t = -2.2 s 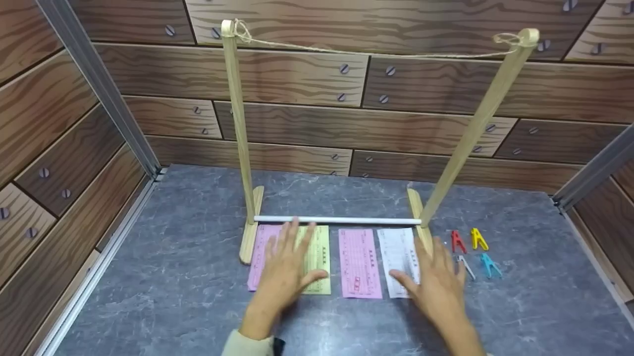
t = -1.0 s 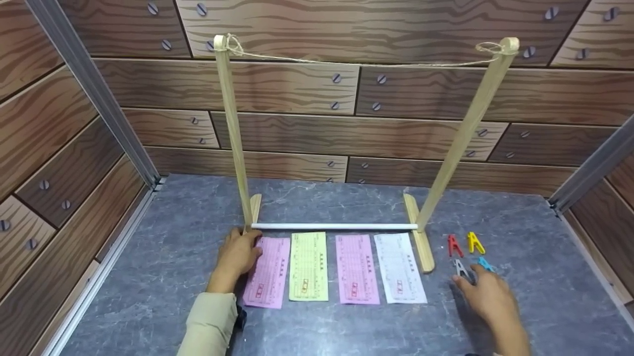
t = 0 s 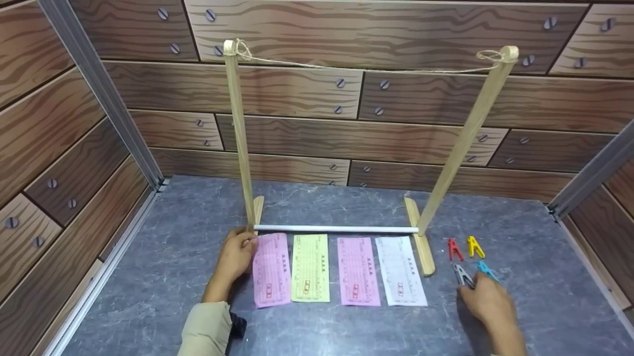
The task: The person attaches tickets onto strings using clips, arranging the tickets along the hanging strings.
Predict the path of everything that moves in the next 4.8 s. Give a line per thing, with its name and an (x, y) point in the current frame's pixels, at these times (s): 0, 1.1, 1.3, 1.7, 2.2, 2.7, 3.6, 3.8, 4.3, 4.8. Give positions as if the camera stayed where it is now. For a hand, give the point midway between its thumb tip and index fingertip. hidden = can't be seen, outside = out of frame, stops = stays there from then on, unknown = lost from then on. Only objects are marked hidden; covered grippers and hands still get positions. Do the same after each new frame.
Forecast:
pink ticket: (271, 270) (261, 255) (259, 252) (259, 241) (262, 220) (272, 188) (273, 127) (273, 122) (265, 109) (264, 99)
gray clip: (464, 276) (448, 261) (444, 259) (447, 248) (447, 231) (444, 221) (435, 212) (433, 209) (425, 185) (393, 133)
left hand: (269, 242) (259, 226) (258, 223) (259, 215) (264, 200) (272, 159) (277, 95) (276, 92) (266, 77) (265, 70)
right hand: (471, 289) (457, 251) (453, 247) (454, 236) (455, 226) (454, 216) (444, 206) (442, 203) (436, 179) (402, 128)

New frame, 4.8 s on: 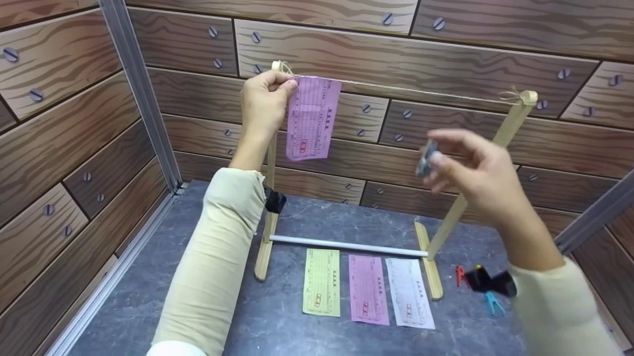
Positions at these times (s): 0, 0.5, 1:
gray clip: (426, 159) (390, 86) (344, 50)
right hand: (433, 155) (395, 87) (353, 46)

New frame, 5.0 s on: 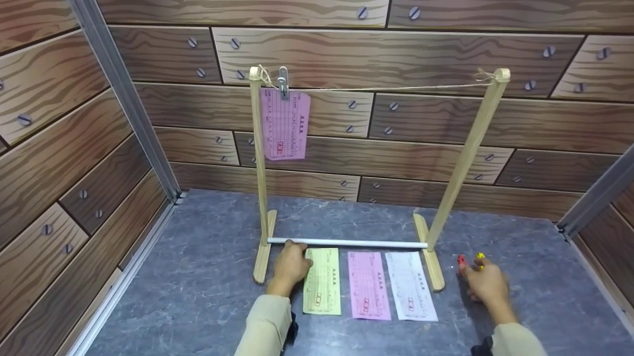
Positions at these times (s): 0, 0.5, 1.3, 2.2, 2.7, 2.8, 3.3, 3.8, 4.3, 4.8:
yellow-green ticket: (322, 281) (321, 284) (323, 289) (320, 278) (322, 266) (323, 263) (327, 250) (326, 229) (332, 210) (335, 189)
red clip: (462, 263) (464, 264) (465, 266) (456, 245) (454, 227) (453, 222) (445, 206) (442, 195) (435, 189) (431, 179)
left hand: (318, 255) (319, 262) (316, 260) (315, 245) (318, 233) (319, 230) (322, 217) (321, 197) (326, 177) (328, 157)
right hand: (473, 265) (469, 273) (473, 274) (473, 234) (463, 220) (462, 217) (452, 203) (448, 192) (441, 186) (437, 176)

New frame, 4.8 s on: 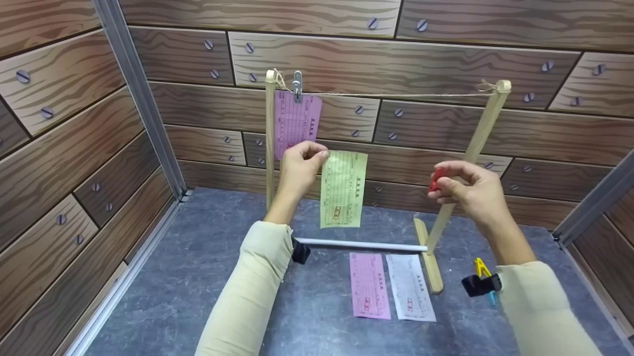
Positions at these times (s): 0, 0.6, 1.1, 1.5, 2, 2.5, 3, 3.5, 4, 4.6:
yellow-green ticket: (343, 189) (351, 166) (356, 153) (356, 144) (353, 137) (352, 136) (353, 135) (346, 135) (340, 136) (342, 140)
red clip: (436, 180) (435, 161) (435, 142) (429, 124) (405, 93) (366, 83) (356, 91) (353, 91) (351, 100) (347, 101)
left hand: (336, 158) (343, 135) (345, 123) (345, 114) (340, 107) (340, 105) (341, 104) (339, 104) (338, 111) (341, 158)
right hand: (440, 180) (438, 159) (438, 141) (430, 126) (407, 87) (370, 74) (359, 84) (355, 90) (356, 92) (392, 101)

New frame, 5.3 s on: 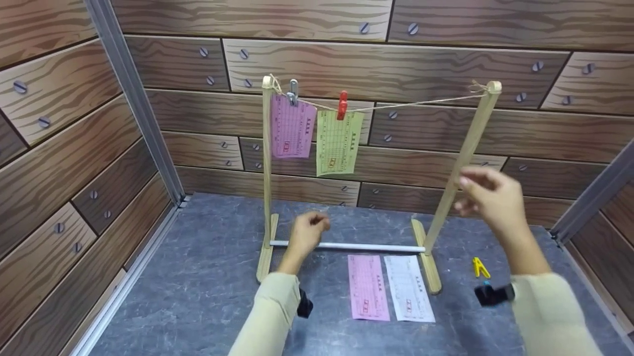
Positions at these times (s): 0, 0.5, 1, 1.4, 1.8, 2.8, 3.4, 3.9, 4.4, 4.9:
pink ticket: (368, 287) (368, 287) (368, 287) (371, 287) (373, 287) (363, 290) (365, 290) (366, 290) (366, 284) (363, 269)
blue clip: (488, 286) (488, 286) (488, 286) (492, 288) (491, 288) (490, 291) (493, 293) (488, 282) (490, 267) (493, 245)
left hand: (338, 225) (348, 262) (356, 260) (359, 266) (359, 271) (358, 262) (357, 263) (357, 262) (358, 255) (358, 240)
right hand: (461, 183) (499, 259) (507, 300) (500, 301) (498, 305) (501, 308) (511, 306) (504, 284) (501, 265) (499, 244)

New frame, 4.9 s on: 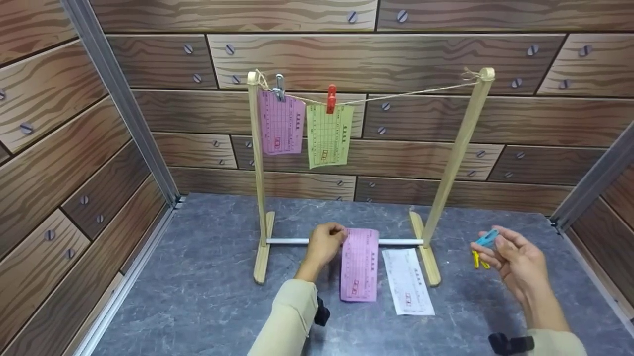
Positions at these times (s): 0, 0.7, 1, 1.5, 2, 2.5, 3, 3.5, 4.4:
pink ticket: (360, 265) (365, 238) (368, 222) (378, 200) (381, 184) (383, 172) (386, 156) (387, 146) (386, 141)
blue clip: (486, 239) (485, 217) (484, 207) (472, 187) (460, 170) (443, 149) (430, 112) (405, 86) (383, 95)
left hand: (354, 235) (360, 209) (361, 195) (370, 173) (372, 156) (372, 144) (374, 128) (372, 120) (370, 112)
right hand: (497, 234) (494, 212) (493, 205) (482, 182) (469, 164) (452, 144) (435, 110) (414, 81) (389, 89)

